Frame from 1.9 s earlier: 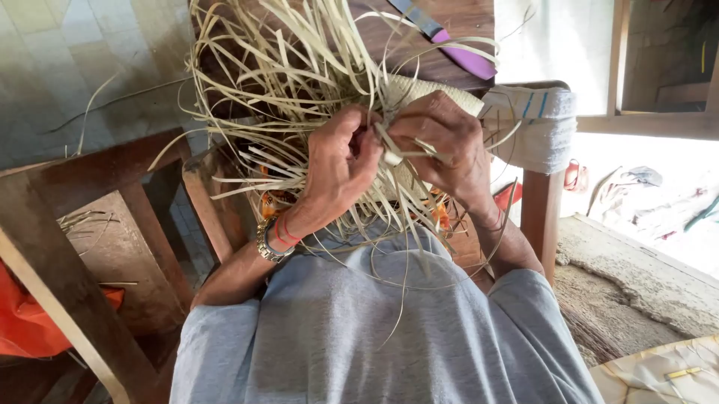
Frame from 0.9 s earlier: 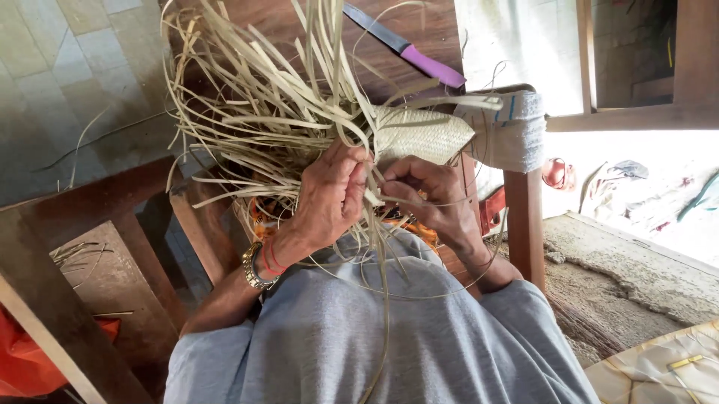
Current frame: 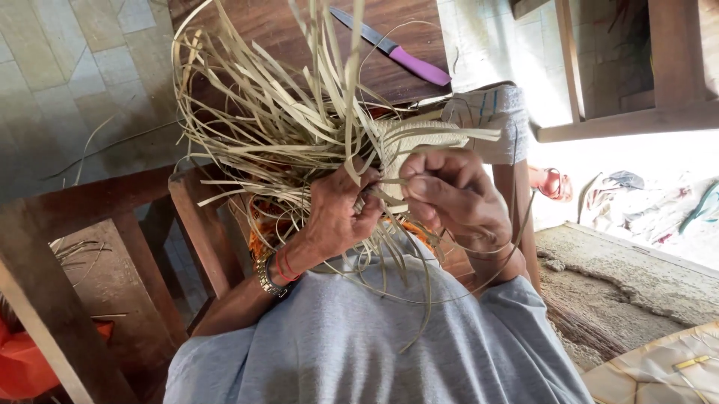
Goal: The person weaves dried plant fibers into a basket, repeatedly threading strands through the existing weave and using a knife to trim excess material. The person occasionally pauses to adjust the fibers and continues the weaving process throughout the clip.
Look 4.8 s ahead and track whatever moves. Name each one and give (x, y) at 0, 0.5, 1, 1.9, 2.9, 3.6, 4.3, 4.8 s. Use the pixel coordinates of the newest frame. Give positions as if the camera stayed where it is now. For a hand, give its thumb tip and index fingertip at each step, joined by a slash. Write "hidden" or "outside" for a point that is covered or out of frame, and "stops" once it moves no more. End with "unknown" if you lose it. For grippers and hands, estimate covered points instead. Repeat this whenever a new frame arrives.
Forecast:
partly woven straw basket: (376, 151) (373, 153) (364, 170) (368, 179) (362, 183) (365, 177) (363, 171) (372, 190)
left hand: (370, 191)/(377, 187) (358, 179)/(361, 173) (361, 190)/(368, 187) (355, 187)/(358, 194) (351, 199)/(354, 196) (350, 192)/(355, 185) (353, 192)/(352, 185) (358, 180)/(351, 202)
right hand: (410, 188)/(405, 193) (393, 173)/(405, 182) (368, 185)/(372, 184) (398, 257)/(401, 254) (386, 189)/(380, 203) (362, 194)/(351, 191) (358, 194)/(366, 184) (411, 172)/(404, 187)

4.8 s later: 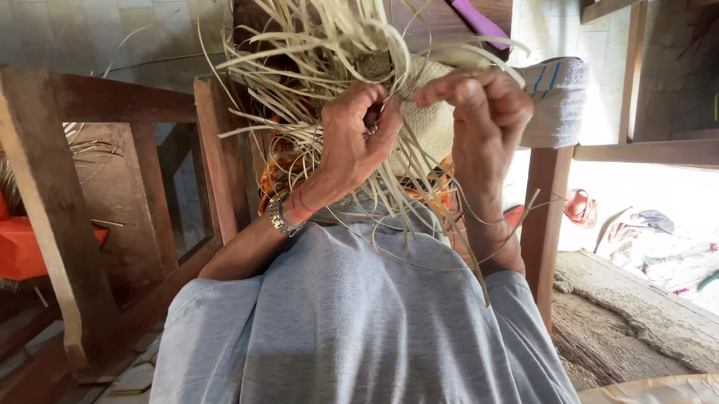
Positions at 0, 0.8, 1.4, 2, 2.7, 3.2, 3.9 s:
partly woven straw basket: (410, 107) (407, 102) (396, 89) (400, 81) (385, 76) (397, 93) (379, 69)
knife with purple handle: (466, 10) (466, 10) (463, 60) (459, 106) (411, 39) (425, 47) (517, 64)
left hand: (395, 99)/(382, 124) (384, 89)/(381, 104) (377, 69)/(372, 90) (386, 58)/(378, 79) (392, 59)/(398, 51) (392, 70)/(400, 71) (393, 60)/(363, 7)

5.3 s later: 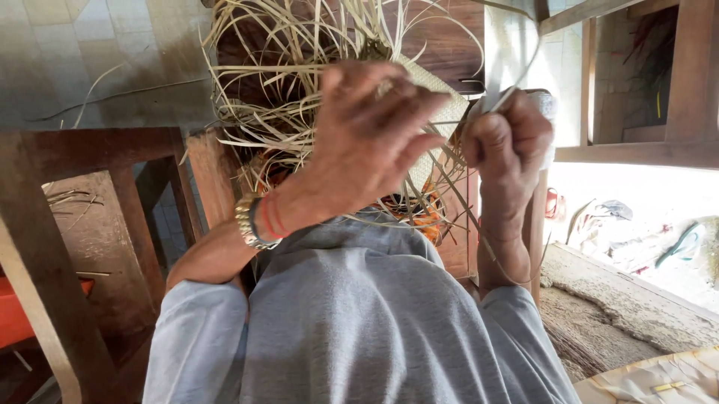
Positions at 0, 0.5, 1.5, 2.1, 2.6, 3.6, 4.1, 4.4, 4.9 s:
partly woven straw basket: (410, 95) (410, 95) (410, 95) (389, 120) (396, 119) (398, 155) (413, 184) (411, 186) (409, 180)
knife with purple handle: (494, 90) (509, 111) (497, 95) (446, 47) (430, 14) (468, 104) stops
left hand: (444, 135)/(434, 96) (386, 120)/(392, 142) (289, 47)/(254, 32) (374, 76)/(374, 86) (361, 108)/(369, 108) (366, 171)/(382, 173) (373, 193)/(382, 199) (381, 199)/(394, 197) (381, 203)/(391, 201)
right hand: (485, 109)/(482, 135) (498, 139)/(485, 158) (503, 104)/(500, 112) (428, 25)/(428, 20) (422, 7)/(435, 7) (387, 174)/(390, 166) (394, 229)/(393, 217) (393, 223)/(388, 219) (398, 202)/(397, 203)

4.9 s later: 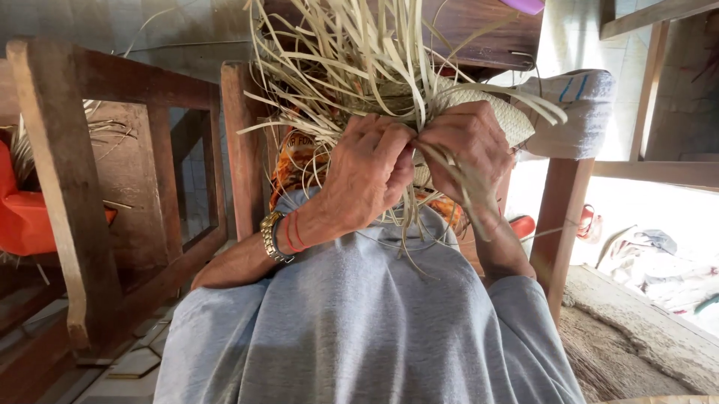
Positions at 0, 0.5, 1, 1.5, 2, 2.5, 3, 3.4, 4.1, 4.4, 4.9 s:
partly woven straw basket: (438, 103) (437, 105) (445, 103) (439, 104) (445, 104) (442, 102) (447, 109) (450, 124) (483, 112) (489, 107) (438, 107)
left hand: (403, 146)/(413, 143) (402, 134)/(410, 145) (415, 145)/(422, 143) (409, 128)/(417, 133) (420, 140)/(425, 135) (428, 145)/(427, 140) (423, 134)/(427, 145) (418, 127)/(414, 149) (457, 112)/(440, 130) (468, 111)/(450, 123) (393, 126)/(388, 148)
right hand: (422, 132)/(420, 133) (412, 143)/(412, 150) (433, 124)/(430, 133) (425, 138)/(422, 144) (432, 127)/(431, 127) (440, 136)/(453, 129) (450, 139)/(454, 139) (470, 193)/(469, 187) (435, 176)/(439, 167) (419, 171)/(427, 159) (396, 120)/(399, 115)

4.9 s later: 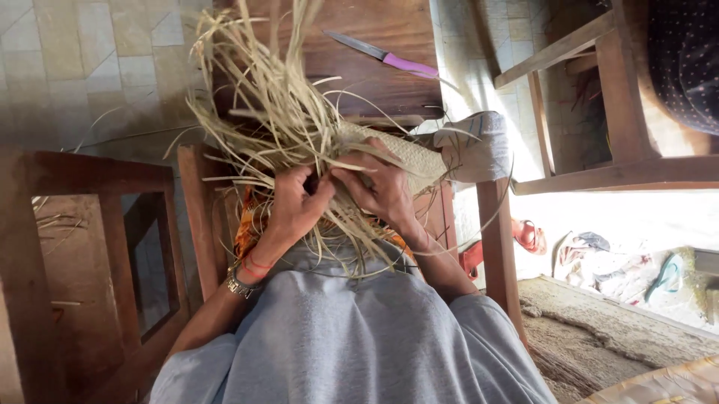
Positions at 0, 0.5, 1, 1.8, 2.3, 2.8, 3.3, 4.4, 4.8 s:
partly woven straw basket: (365, 155) (345, 149) (346, 149) (347, 152) (343, 150) (345, 163) (347, 161) (354, 156) (366, 149)
knife with purple handle: (385, 57) (385, 57) (385, 57) (385, 57) (385, 57) (385, 57) (385, 57) (478, 126) (396, 176)
left hand: (335, 176)/(335, 195) (313, 162)/(312, 176) (318, 159)/(312, 154) (314, 160)/(308, 156) (308, 157)/(310, 164) (317, 156)/(319, 170) (319, 158)/(319, 169) (328, 145)/(330, 154) (344, 143)/(346, 148)
right hand: (334, 169)/(335, 165) (317, 162)/(310, 158) (313, 154)/(310, 142) (309, 155)/(310, 150) (315, 174)/(325, 172) (392, 273)/(389, 257) (488, 43)/(477, 52) (470, 135)/(464, 144) (388, 181)/(392, 181)

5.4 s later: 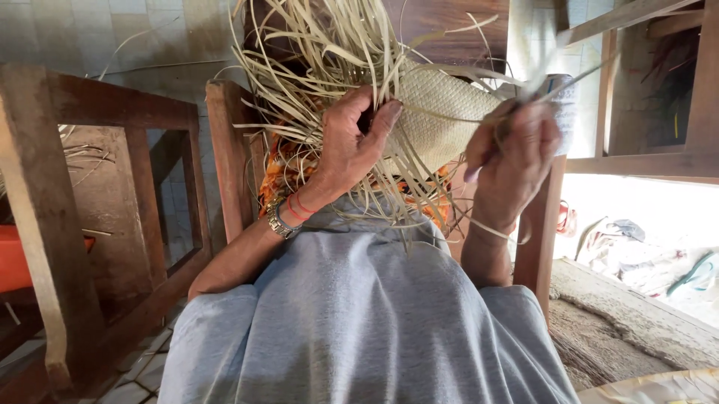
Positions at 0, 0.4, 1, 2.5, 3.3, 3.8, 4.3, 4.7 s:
partly woven straw basket: (410, 112) (429, 106) (442, 109) (441, 109) (439, 112) (441, 92) stops
knife with purple handle: (519, 103) (432, 118) (436, 120) (446, 145) (466, 135) (474, 141) (541, 131) (482, 124)
left hand: (397, 96)/(396, 109) (411, 108)/(412, 113) (423, 120)/(422, 121) (418, 96)/(397, 106) (402, 153)/(429, 143) (478, 164)/(457, 156) (426, 118)/(419, 136) (466, 129)/(461, 141)
right hand: (522, 109)/(489, 126) (408, 127)/(430, 129) (430, 124)/(437, 139) (444, 154)/(454, 177) (465, 146)/(471, 171) (473, 153)/(471, 176) (533, 144)/(515, 165) (483, 137)/(479, 166)

